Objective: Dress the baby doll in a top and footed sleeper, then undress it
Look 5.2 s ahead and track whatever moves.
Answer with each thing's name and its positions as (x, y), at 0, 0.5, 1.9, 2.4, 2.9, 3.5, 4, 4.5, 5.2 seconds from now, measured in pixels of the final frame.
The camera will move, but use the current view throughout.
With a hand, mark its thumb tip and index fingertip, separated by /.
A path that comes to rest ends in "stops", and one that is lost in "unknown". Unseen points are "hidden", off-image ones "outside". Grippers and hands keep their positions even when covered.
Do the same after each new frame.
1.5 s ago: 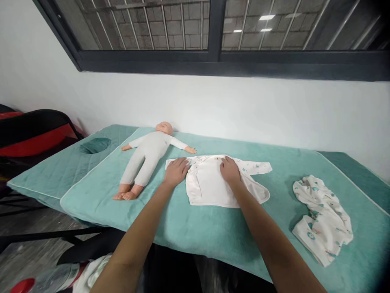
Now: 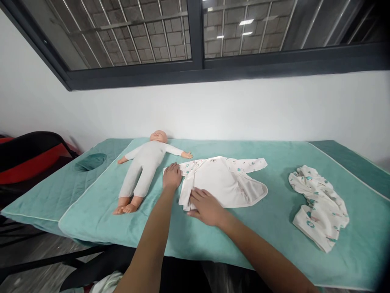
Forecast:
baby doll with white cloth body: (147, 162) (147, 162) (147, 162) (147, 162) (147, 162) (146, 163) (202, 168) (228, 183) (226, 179)
white printed long-sleeved baby top: (214, 181) (211, 184) (211, 184) (211, 184) (211, 184) (211, 184) (211, 184) (211, 184) (206, 190)
left hand: (178, 169)/(179, 165) (174, 171)/(176, 165) (171, 171)/(173, 167) (171, 172)/(173, 166) (143, 157)/(138, 153) (139, 156)/(147, 159) (193, 161)/(194, 157) (208, 169)/(208, 170) (190, 164)/(193, 164)
right hand: (188, 213)/(187, 193) (217, 216)/(213, 198) (214, 176)/(221, 167) (219, 188)/(224, 177) (172, 148)/(178, 146) (155, 141)/(155, 146) (205, 137)/(200, 141) (224, 152)/(229, 142) (192, 173)/(191, 167)

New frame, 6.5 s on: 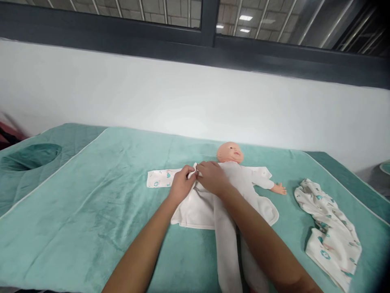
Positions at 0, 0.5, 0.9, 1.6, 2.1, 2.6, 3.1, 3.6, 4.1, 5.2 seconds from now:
baby doll with white cloth body: (236, 194) (237, 200) (228, 201) (230, 198) (226, 199) (219, 197) (214, 192) (221, 206) stops
white printed long-sleeved baby top: (204, 203) (201, 199) (232, 203) (237, 204) (229, 201) (231, 199) (245, 196) (238, 193) (245, 195) (216, 189)
left hand: (195, 173)/(195, 174) (186, 170)/(186, 173) (205, 159)/(203, 166) (235, 200)/(229, 199) (244, 171)/(250, 167) (236, 170)/(240, 171) (239, 172)/(239, 170) (227, 175)/(230, 162) (223, 168)/(224, 160) unknown
right hand: (199, 172)/(198, 171) (247, 175)/(248, 190) (236, 183)/(240, 187) (234, 182)/(233, 187) (234, 188)/(230, 179) (263, 170)/(256, 178) (273, 171)/(260, 167) (258, 219)/(238, 181) (261, 234)/(234, 210) (239, 177)/(239, 186)

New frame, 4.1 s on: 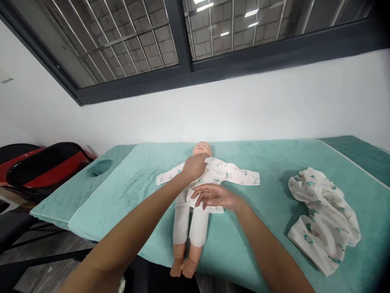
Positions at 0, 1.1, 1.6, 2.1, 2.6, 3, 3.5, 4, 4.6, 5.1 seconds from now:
white printed long-sleeved baby top: (207, 179) (201, 180) (194, 181) stops
white printed footed sleeper pants: (324, 217) (324, 217) (324, 217) (324, 217) (324, 217) (320, 210) (227, 203) (189, 241) (156, 255) outside
right hand: (210, 203)/(196, 189) (223, 170)/(225, 177) (214, 191)/(217, 208) (203, 279)/outside outside (311, 241)/(321, 236) (219, 210)/(219, 203) outside/(196, 291) (164, 255)/(145, 249) unknown

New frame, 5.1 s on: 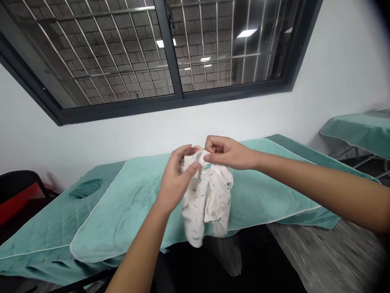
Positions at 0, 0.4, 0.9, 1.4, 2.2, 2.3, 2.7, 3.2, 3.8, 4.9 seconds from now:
white printed footed sleeper pants: (207, 194) (216, 201) (215, 188) (215, 188) (212, 204) (210, 202) (211, 206) (210, 215) (217, 226) (230, 202)
left hand: (198, 162)/(193, 149) (195, 161)/(190, 166) (208, 169)/(208, 160) (203, 161)/(203, 152) (206, 176)/(205, 169) (205, 173)/(207, 167) (204, 184)/(203, 170) (214, 190)/(215, 188) (220, 208)/(222, 207) (228, 197)/(225, 194)
right hand: (205, 159)/(215, 156) (220, 185)/(219, 180) (223, 177)/(220, 176) (222, 164)/(215, 165) (218, 191)/(215, 195) (220, 199)/(216, 199) (219, 192)/(209, 193) (217, 205)/(209, 202) (226, 210)/(226, 212) unknown

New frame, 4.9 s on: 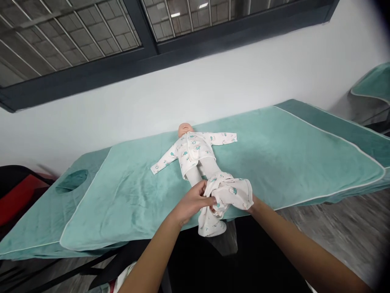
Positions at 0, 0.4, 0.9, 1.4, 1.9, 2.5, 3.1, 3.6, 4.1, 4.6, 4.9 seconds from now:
white printed footed sleeper pants: (222, 199) (213, 193) (211, 187) (207, 182) (207, 183) (200, 191) (199, 187) (201, 190) (202, 215) (202, 213) (202, 206)
left hand: (218, 199)/(215, 192) (204, 174)/(205, 168) (202, 161)/(201, 157) (194, 154)/(194, 148) (196, 158)/(198, 158) (192, 168)/(193, 171) (191, 175)/(193, 171) (183, 180)/(186, 175) (189, 218)/(188, 212) (190, 213)/(189, 208) (188, 207)/(189, 202)

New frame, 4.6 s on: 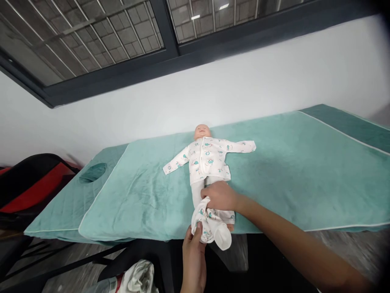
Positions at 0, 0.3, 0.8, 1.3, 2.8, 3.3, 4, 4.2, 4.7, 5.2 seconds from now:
white printed long-sleeved baby top: (207, 159) (207, 159) (207, 159) (202, 154) (221, 151) stops
white printed footed sleeper pants: (212, 222) (214, 215) (210, 200) (213, 210) (213, 202) (214, 198) (207, 185) stops
left hand: (201, 222)/(201, 216) (200, 216)/(201, 209) (194, 168)/(193, 171) (195, 171)/(195, 172) (192, 171)/(191, 171) (193, 172)/(192, 175) (190, 154)/(191, 158) (190, 163)/(192, 159) (190, 169)/(191, 164) (188, 165)/(185, 162)
right hand: (206, 204)/(205, 201) (208, 199)/(206, 199) (209, 193)/(205, 178) (199, 163)/(202, 157) (207, 181)/(215, 179) (207, 148)/(215, 150) (209, 145)/(214, 148) (214, 149)/(221, 153) (216, 162)/(218, 159) (215, 155)/(222, 153)

